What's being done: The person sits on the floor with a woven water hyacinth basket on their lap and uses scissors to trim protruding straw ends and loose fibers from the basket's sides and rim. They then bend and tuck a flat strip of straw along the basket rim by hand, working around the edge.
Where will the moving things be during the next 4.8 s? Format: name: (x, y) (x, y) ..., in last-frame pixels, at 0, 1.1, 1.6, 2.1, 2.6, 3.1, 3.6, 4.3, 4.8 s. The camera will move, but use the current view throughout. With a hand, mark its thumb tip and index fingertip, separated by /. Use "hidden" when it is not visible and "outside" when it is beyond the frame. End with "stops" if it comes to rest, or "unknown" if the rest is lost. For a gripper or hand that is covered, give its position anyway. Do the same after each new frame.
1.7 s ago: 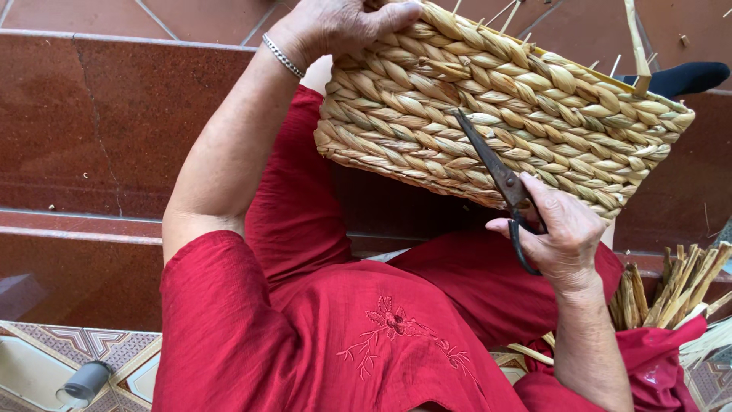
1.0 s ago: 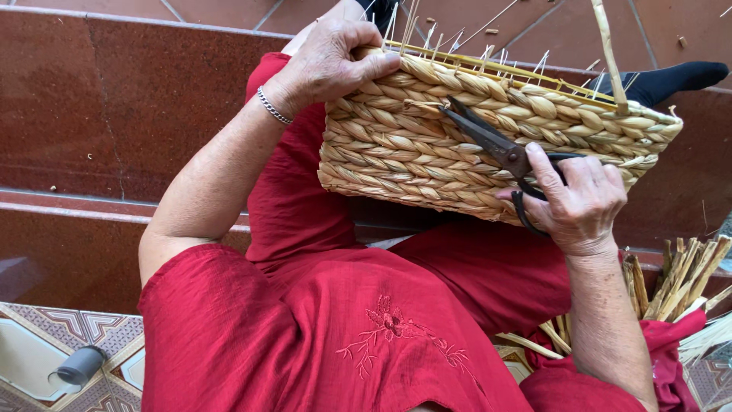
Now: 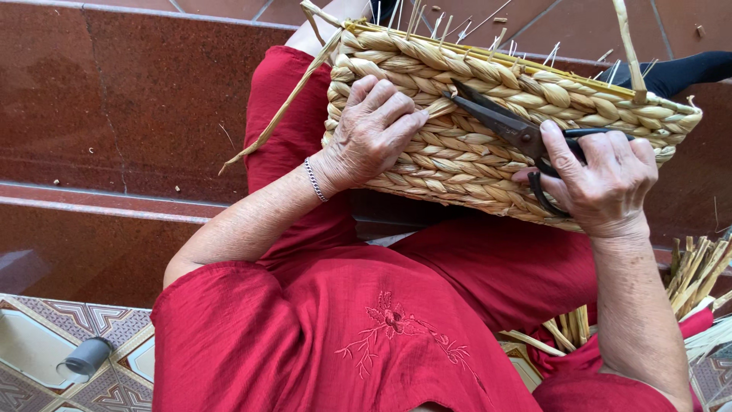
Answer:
woven water hyacinth basket: (503, 128) hidden hidden (491, 150) (481, 183) (483, 179) (487, 182) (486, 177) (489, 172)
black-handled metal scissors: (526, 137) (572, 200) (519, 227) (546, 232) (520, 244) (490, 245) (478, 245) (467, 231) (465, 240)
right hand: (519, 169)/(544, 126) (536, 224)/(585, 184) (495, 257)/(526, 218) (517, 263)/(556, 225) (492, 276)/(535, 248) (479, 283)/(506, 244) (471, 283)/(490, 241) (469, 271)/(480, 229) (464, 283)/(475, 238)

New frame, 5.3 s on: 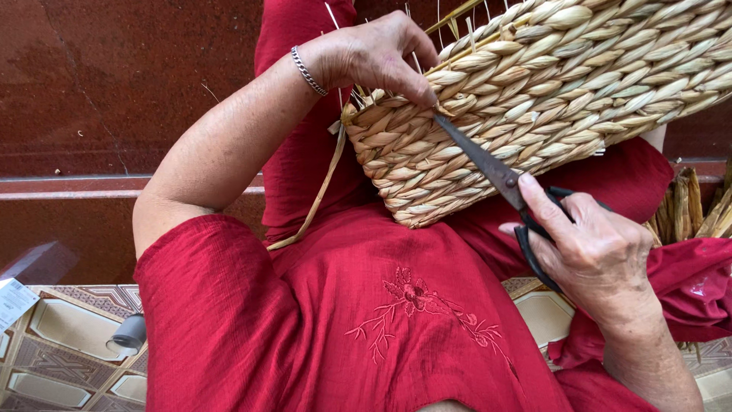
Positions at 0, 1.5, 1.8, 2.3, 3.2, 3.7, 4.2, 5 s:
black-handled metal scissors: (510, 182) (507, 174) (498, 167) (497, 171) (509, 185) (493, 173) (482, 171) (534, 103)
left hand: (428, 104)/(435, 78) (419, 112)/(430, 99) (417, 111)/(429, 100) (412, 68)/(429, 75) (429, 98)/(420, 103) (420, 89)/(419, 105) (415, 90)/(420, 97) (460, 25)/(452, 17)
right hand: (515, 231)/(522, 182) (536, 203)/(527, 165) (534, 197)/(521, 161) (519, 219)/(509, 171) (526, 228)/(524, 184) (511, 210)/(506, 171) (487, 216)/(498, 169) (520, 166)/(566, 97)

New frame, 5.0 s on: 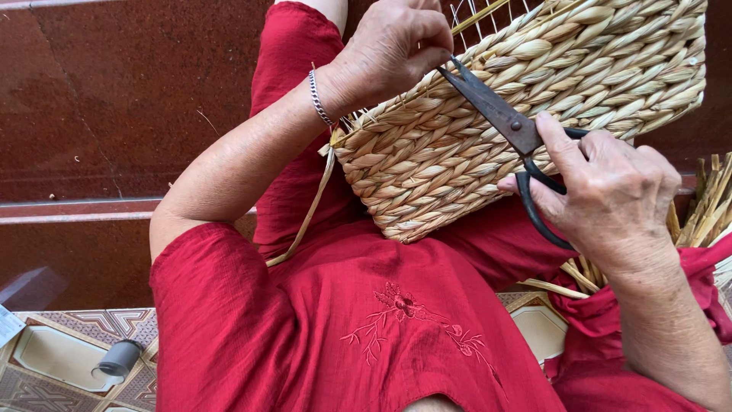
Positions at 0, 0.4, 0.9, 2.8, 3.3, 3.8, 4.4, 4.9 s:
black-handled metal scissors: (517, 126) (510, 103) (500, 108) (639, 26) (632, 33) (673, 44) (621, 36) (615, 38)
left hand: (447, 57)/(439, 51) (453, 54)/(452, 52) outside unknown
right hand: (508, 183)/(546, 120) (505, 169)/(541, 91) (493, 159)/(530, 95) (617, 90)/(702, 41) (634, 95)/(689, 35) (633, 110)/(729, 68) (601, 100)/(675, 52) (600, 100)/(668, 56)

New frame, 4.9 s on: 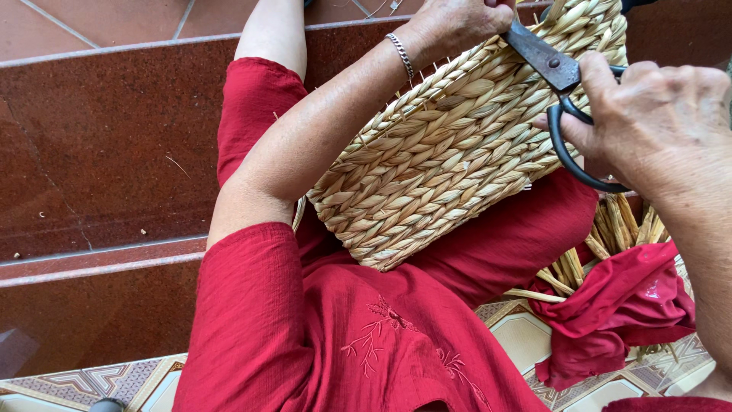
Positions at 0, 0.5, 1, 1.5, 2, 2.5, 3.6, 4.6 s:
woven water hyacinth basket: (469, 135) (472, 133) (475, 124) (480, 120) (480, 118) (478, 120) (462, 115) (459, 111)
black-handled metal scissors: (555, 64) (564, 104) (469, 154) (437, 143) (439, 149) (454, 147) (433, 137) (452, 136)
right hand: (549, 119)/(601, 78) (557, 167)/(584, 105) (489, 209)/(500, 141) (461, 191)/(466, 132) (469, 188)/(468, 133) (481, 167)/(480, 144) (448, 190)/(458, 126) (461, 196)/(468, 138)

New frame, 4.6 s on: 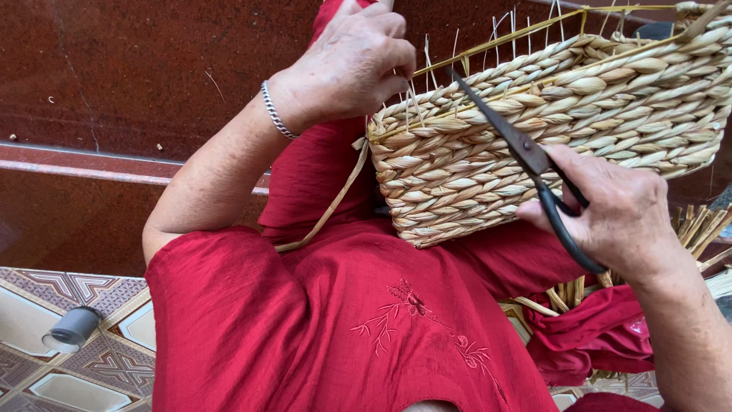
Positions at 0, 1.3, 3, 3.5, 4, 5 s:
woven water hyacinth basket: (543, 124) (538, 126) (538, 126) (550, 172) (460, 170) (455, 144)
black-handled metal scissors: (527, 147) (515, 159) (568, 210) (656, 277) (542, 310) (509, 315)
right hand: (517, 208)/(543, 154) (506, 218)/(528, 160) (531, 243)/(573, 179) (653, 338)/(637, 256) (531, 300)/(549, 305) (501, 308)/(510, 312)

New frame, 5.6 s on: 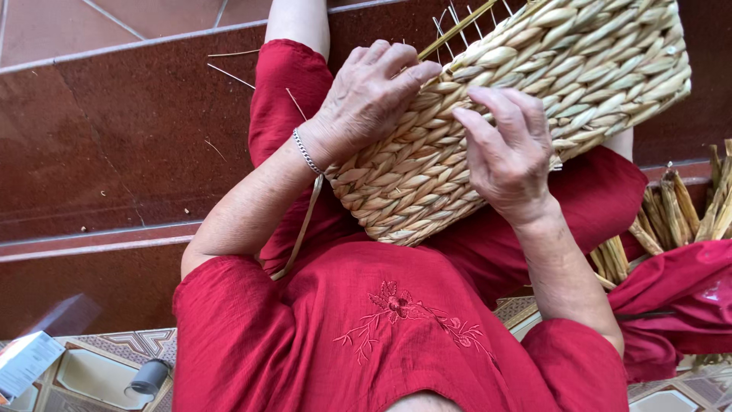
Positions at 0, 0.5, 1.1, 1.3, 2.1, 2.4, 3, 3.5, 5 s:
woven water hyacinth basket: (509, 112) (507, 99) (505, 100) (505, 99) (497, 100) (500, 99) (502, 100) (475, 104) (483, 104)
left hand: (414, 92)/(436, 66) (412, 104)/(423, 84) (398, 136)/(416, 98) (405, 137)/(414, 96) (378, 126)/(379, 109) (379, 121)/(379, 105) (387, 141)/(394, 107) (339, 139)/(335, 128) (348, 125)/(349, 115)
right hand: (473, 121)/(461, 106) (452, 108)/(435, 86) (453, 107)/(434, 89) (451, 105)/(435, 90) (415, 139)/(394, 119) (410, 142)/(392, 122) (418, 138)/(401, 125) (390, 142)/(380, 129) (394, 149)/(374, 137)

